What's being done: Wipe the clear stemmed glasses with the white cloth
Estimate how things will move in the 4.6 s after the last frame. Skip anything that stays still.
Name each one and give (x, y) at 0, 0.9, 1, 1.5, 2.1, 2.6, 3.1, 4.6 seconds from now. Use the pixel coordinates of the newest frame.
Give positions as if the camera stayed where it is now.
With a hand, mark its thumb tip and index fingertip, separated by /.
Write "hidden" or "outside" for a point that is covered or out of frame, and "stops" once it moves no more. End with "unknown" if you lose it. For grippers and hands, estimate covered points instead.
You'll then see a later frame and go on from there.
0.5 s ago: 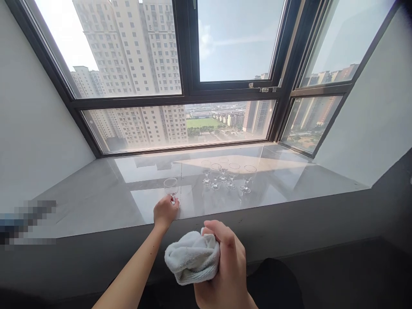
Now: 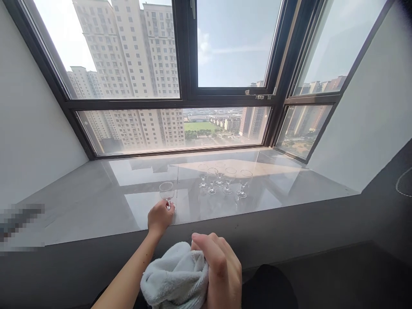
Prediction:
white cloth: (175, 276) (176, 272) (186, 244) (188, 209) (180, 205) (167, 192) (161, 193) (152, 189)
right hand: (194, 259)/(195, 238) (187, 267)/(194, 235) (195, 243)/(198, 215) (197, 207)/(199, 197) (188, 208)/(183, 202) (181, 193)/(175, 186) (167, 188)/(164, 189) (156, 194)/(156, 185)

